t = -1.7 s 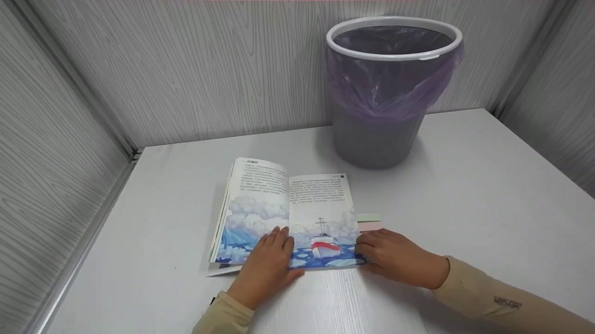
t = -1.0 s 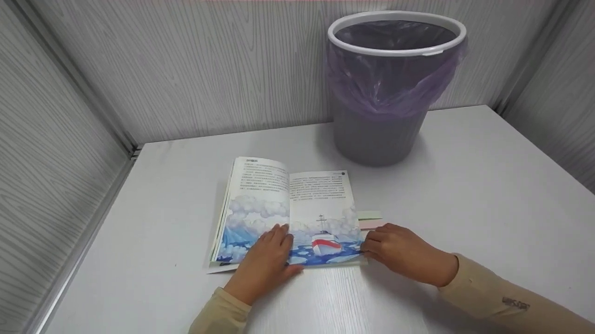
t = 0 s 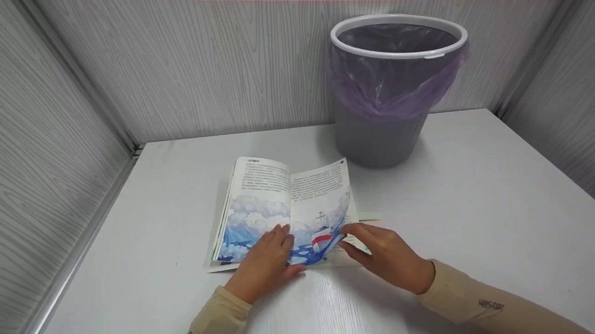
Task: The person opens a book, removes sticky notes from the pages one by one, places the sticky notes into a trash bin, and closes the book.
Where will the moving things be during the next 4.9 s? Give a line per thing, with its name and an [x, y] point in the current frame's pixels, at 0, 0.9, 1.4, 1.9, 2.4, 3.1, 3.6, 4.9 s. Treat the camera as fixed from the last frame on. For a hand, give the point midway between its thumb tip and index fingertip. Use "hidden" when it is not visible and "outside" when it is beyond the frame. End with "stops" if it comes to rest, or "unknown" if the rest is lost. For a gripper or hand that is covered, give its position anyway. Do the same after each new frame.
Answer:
left hand: [294, 248] [237, 221] [251, 220] [254, 230] [259, 227] [264, 228] stops
right hand: [336, 238] [254, 243] [244, 264] [243, 282] [314, 231] [354, 222] [351, 218] [355, 237]

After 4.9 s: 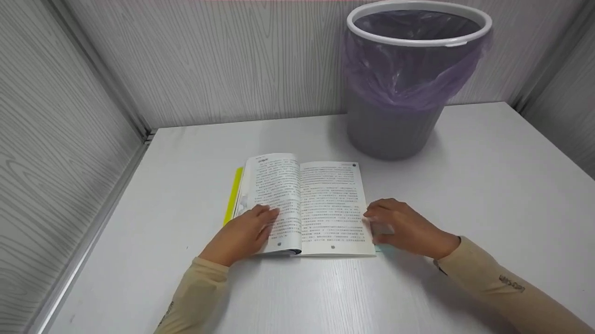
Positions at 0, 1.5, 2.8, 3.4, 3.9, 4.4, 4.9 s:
left hand: [273, 215] [272, 216] [273, 216] [266, 212] [244, 203] [247, 191] [259, 209]
right hand: [364, 227] [368, 242] [347, 228] [306, 243] [282, 246] [275, 246] [277, 249]

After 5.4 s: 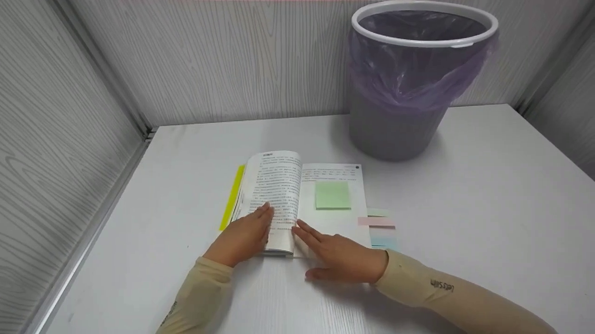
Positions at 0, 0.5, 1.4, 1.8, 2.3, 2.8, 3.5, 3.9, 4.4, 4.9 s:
green square sticky note: [333, 195] [333, 195] [335, 197] [332, 197] [324, 193] [334, 190] [339, 189] [341, 186] [344, 184] [351, 181]
right hand: [296, 247] [308, 247] [345, 203] [342, 195] [326, 190] [335, 183] [342, 181] [346, 177] [351, 175] [360, 172]

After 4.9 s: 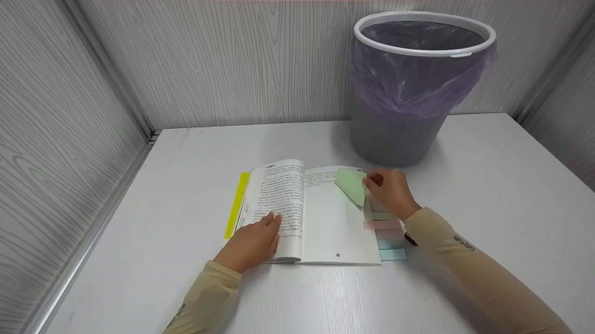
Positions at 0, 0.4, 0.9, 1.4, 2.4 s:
green square sticky note: [351, 186] [359, 182] [381, 172] [390, 157] [447, 26]
right hand: [360, 177] [371, 175] [390, 164] [403, 150] [467, 21]

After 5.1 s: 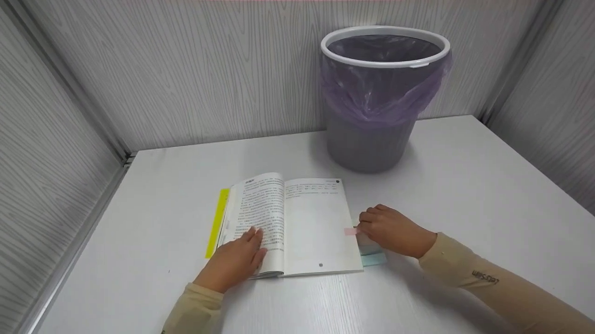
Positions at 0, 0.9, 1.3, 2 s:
pink sticky strip: [353, 231] [365, 208] [413, 135] [418, 23]
right hand: [361, 226] [371, 204] [415, 137] [406, 53]

